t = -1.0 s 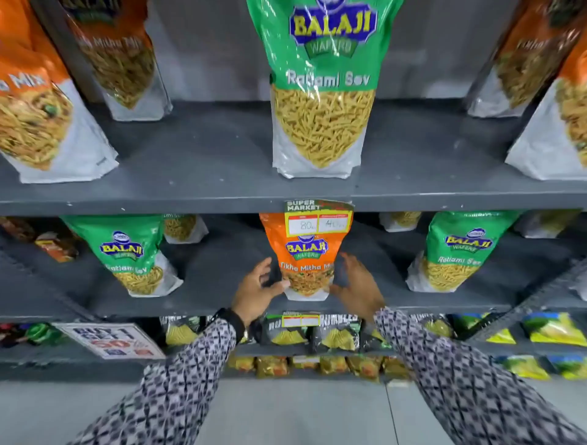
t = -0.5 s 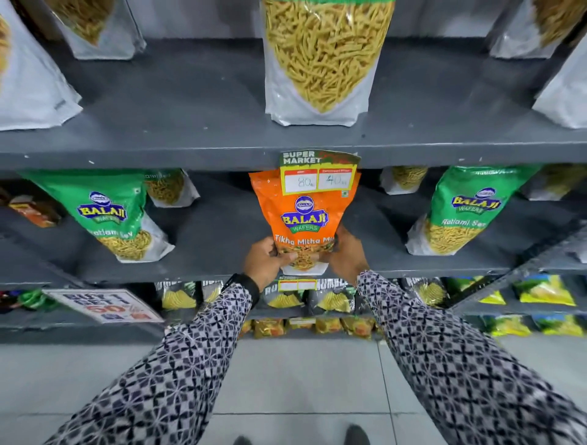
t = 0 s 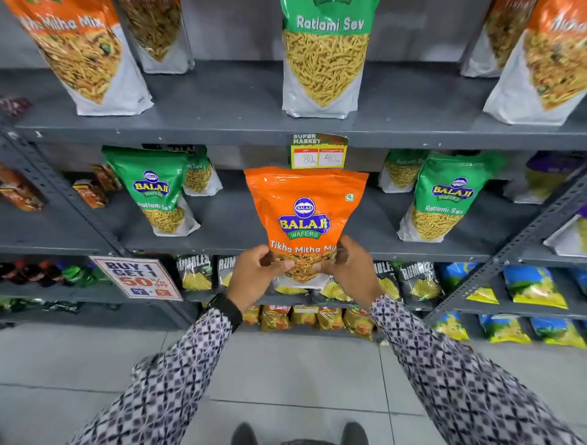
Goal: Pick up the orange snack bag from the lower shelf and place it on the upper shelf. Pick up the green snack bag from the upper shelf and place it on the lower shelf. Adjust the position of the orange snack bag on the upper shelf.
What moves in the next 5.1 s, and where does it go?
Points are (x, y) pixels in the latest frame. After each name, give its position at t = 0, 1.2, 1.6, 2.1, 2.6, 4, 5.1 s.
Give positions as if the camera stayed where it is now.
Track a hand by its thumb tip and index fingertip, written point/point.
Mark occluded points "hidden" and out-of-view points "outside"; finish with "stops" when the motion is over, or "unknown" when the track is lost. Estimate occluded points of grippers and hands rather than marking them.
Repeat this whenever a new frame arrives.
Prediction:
orange Balaji Tikha Mitha Mix snack bag: (305, 229) (199, 12) stops
green Balaji Ratlami Sev snack bag: (326, 37) (326, 37) (326, 37) (329, 25) (348, 6) (305, 205) (304, 198)
left hand: (292, 263)/(288, 258) (194, 54)/(190, 44) (187, 40)/(160, 19) (310, 70)/(287, 37) (320, 75)/(299, 35) (295, 228)/(283, 208) (208, 81)/(177, 50)
right hand: (314, 268)/(324, 244) (226, 56)/(237, 42) (234, 63)/(252, 24) (342, 58)/(367, 31) (367, 69)/(380, 43) (316, 229)/(326, 214) (224, 90)/(243, 55)

